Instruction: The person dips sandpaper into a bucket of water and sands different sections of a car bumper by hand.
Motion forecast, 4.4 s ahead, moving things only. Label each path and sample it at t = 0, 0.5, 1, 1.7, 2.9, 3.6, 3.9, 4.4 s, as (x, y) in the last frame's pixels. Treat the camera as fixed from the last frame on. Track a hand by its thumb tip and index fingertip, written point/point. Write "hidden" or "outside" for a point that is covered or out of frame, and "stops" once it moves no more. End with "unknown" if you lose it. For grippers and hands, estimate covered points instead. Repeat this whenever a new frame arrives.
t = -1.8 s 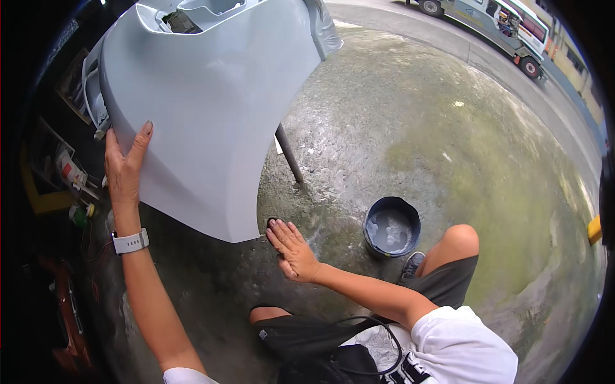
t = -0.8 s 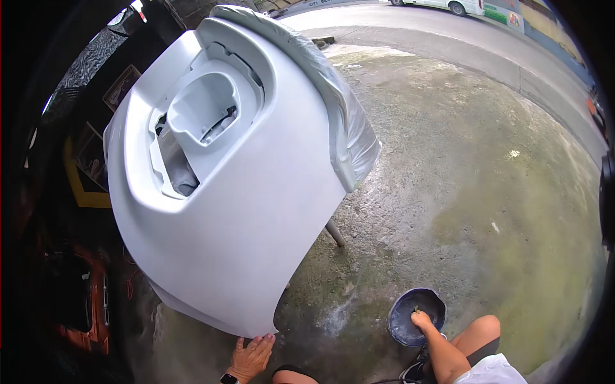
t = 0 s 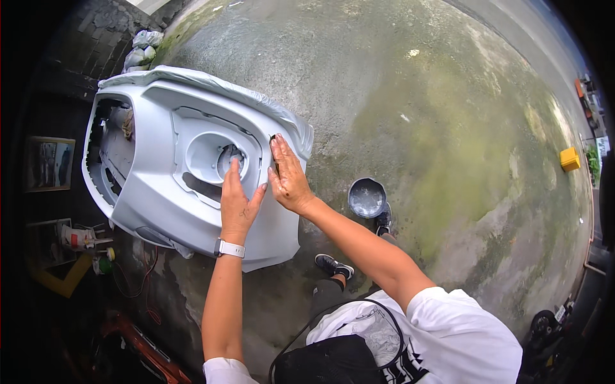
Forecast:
black sandpaper with yellow backing pad: (275, 143) (255, 128) (247, 122) (286, 166) (260, 225) (275, 218) (276, 176) (273, 139)
left hand: (260, 190)/(234, 162) (249, 183)/(224, 159) (252, 184)/(235, 162) (246, 184)/(235, 160) (235, 163)/(222, 141) (237, 152)/(225, 129) (248, 166)/(238, 144) (259, 178)/(246, 156)
right hand: (270, 171)/(274, 139) (246, 164)/(242, 129) (248, 153)/(247, 120) (269, 188)/(276, 158) (243, 243)/(259, 221) (267, 220)/(282, 212) (261, 188)/(279, 166) (272, 162)/(268, 133)

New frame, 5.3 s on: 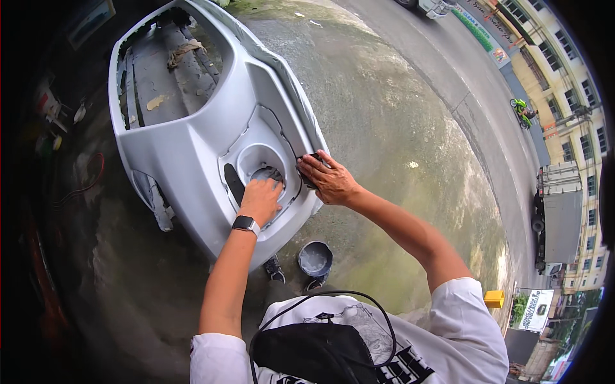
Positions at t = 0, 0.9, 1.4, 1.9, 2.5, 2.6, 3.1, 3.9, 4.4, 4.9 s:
black sandpaper with yellow backing pad: (309, 170) (310, 142) (309, 163) (394, 287) (420, 268) (414, 256) (336, 257) (343, 240) (263, 79) (288, 147)
left hand: (280, 207)/(279, 185) (284, 198)/(284, 185) (281, 207)/(281, 185) (261, 206)/(263, 183) (306, 313)/(301, 313) (305, 329)/(301, 333) (285, 343)/(282, 347) (215, 340)/(212, 341) (209, 125)/(197, 99) (216, 128)/(203, 101)
right hand: (317, 190)/(300, 166) (321, 162)/(299, 141) (309, 186)/(297, 161) (391, 290)/(394, 284) (419, 274)/(416, 262) (415, 261)/(410, 250) (337, 261)/(330, 257) (344, 240)/(335, 236) (268, 98)/(274, 68) (278, 164)/(297, 133)

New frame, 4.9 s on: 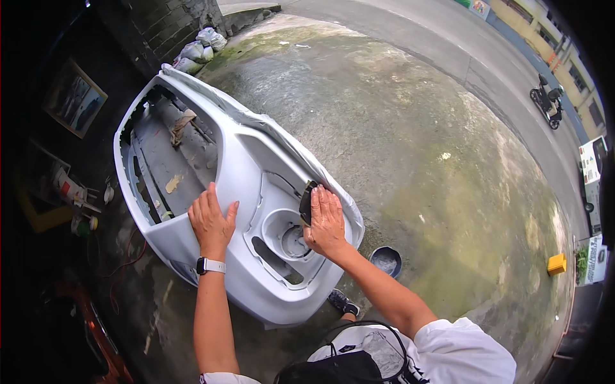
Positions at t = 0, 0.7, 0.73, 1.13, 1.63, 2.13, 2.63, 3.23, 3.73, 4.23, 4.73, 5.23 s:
black sandpaper with yellow backing pad: (308, 202) (339, 214) (336, 215) (236, 176) (232, 185) (237, 221) (241, 192) (234, 154) (246, 175) (229, 230) (221, 236) (240, 239)
left hand: (234, 203)/(211, 183) (239, 211)/(210, 181) (239, 211)/(211, 180) (206, 199)/(204, 196) (201, 194)/(201, 195) (196, 196)/(196, 193) (217, 195)/(204, 197) (211, 195)/(204, 200) (212, 196)/(205, 199) (209, 195)/(204, 197) (204, 194)/(201, 194) (213, 202)/(202, 194)
right hand: (305, 219)/(312, 186) (326, 234)/(336, 205) (327, 234)/(336, 205) (232, 205)/(229, 171) (237, 210)/(225, 181) (250, 238)/(225, 220) (246, 216)/(229, 187) (233, 176)/(232, 144) (236, 195)/(245, 163) (237, 254)/(222, 227) (226, 262)/(213, 232) (239, 257)/(232, 227)

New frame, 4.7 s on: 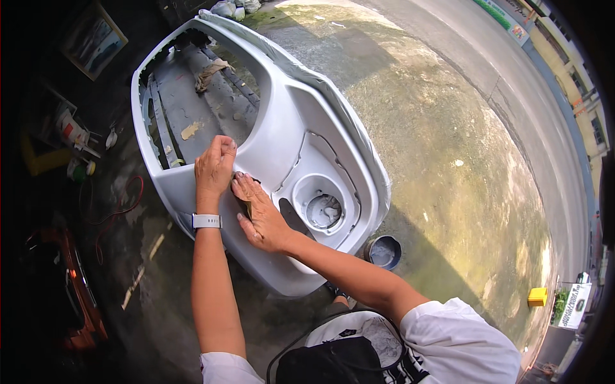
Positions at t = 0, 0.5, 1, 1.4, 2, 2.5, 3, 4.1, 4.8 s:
black sandpaper with yellow backing pad: (243, 193) (262, 199) (273, 108) (273, 129) (271, 101) (269, 89) (269, 107) (281, 85) (264, 136)
left hand: (231, 144)/(226, 144) (239, 155)/(227, 144) (241, 153)/(230, 143) (248, 158)/(233, 145) (252, 162)/(239, 147) (254, 163)/(240, 149) (255, 162)/(229, 147) (263, 159)/(198, 135) (260, 159)/(193, 140)
right hand: (242, 222)/(235, 186) (257, 219)/(256, 185) (261, 127)/(277, 96) (263, 146)/(278, 112) (264, 125)/(274, 90) (255, 110)/(269, 79) (271, 126)/(262, 104) (290, 105)/(267, 95) (271, 141)/(250, 132)

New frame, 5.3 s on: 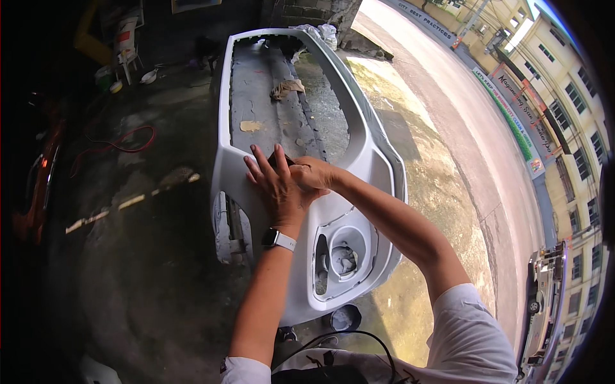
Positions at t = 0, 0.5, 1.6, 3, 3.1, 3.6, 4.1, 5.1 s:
black sandpaper with yellow backing pad: (280, 160) (407, 188) (430, 361) (416, 220) (411, 210) (388, 173) (349, 179) (347, 69)
left hand: (319, 189)/(270, 145) (318, 189)/(302, 159) (342, 295)/(336, 286) (351, 324)/(344, 328) (352, 320)/(345, 323) (370, 297)/(366, 303) (401, 284)/(398, 290) (380, 137)/(378, 133)
right hand: (286, 182)/(275, 173) (411, 213)/(401, 183) (425, 364)/(423, 364) (415, 221)/(412, 219) (412, 211)/(408, 209) (387, 171)/(384, 173) (349, 181)/(348, 181) (352, 73)/(344, 71)

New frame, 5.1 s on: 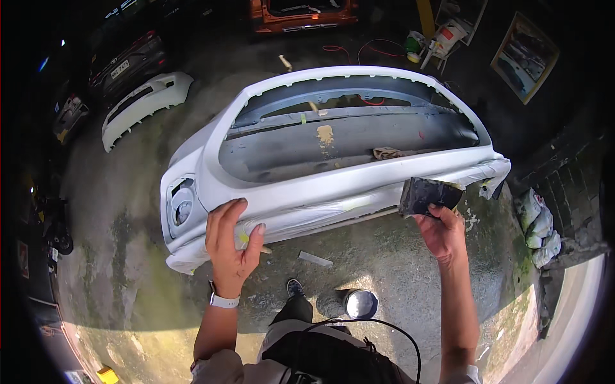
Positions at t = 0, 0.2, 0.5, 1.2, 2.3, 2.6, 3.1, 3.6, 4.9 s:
black sandpaper with yellow backing pad: (430, 198) (288, 173) (292, 195) (387, 175) (391, 178) (428, 170) (433, 164) (259, 205) (323, 157)
left hand: (261, 226)/(244, 202) (254, 205)/(231, 159) (249, 214)/(232, 165) (237, 216)/(232, 187) (241, 212)/(226, 186) (240, 212)/(227, 186) (238, 199)/(230, 184) (238, 175)/(233, 177) (244, 174)/(237, 178)
right hand: (427, 209)/(424, 194) (306, 192)/(289, 168) (300, 202)/(288, 179) (381, 182)/(375, 164) (393, 191)/(378, 170) (420, 183)/(410, 162) (426, 183)/(414, 160) (277, 219)/(253, 207) (335, 157)/(308, 139)

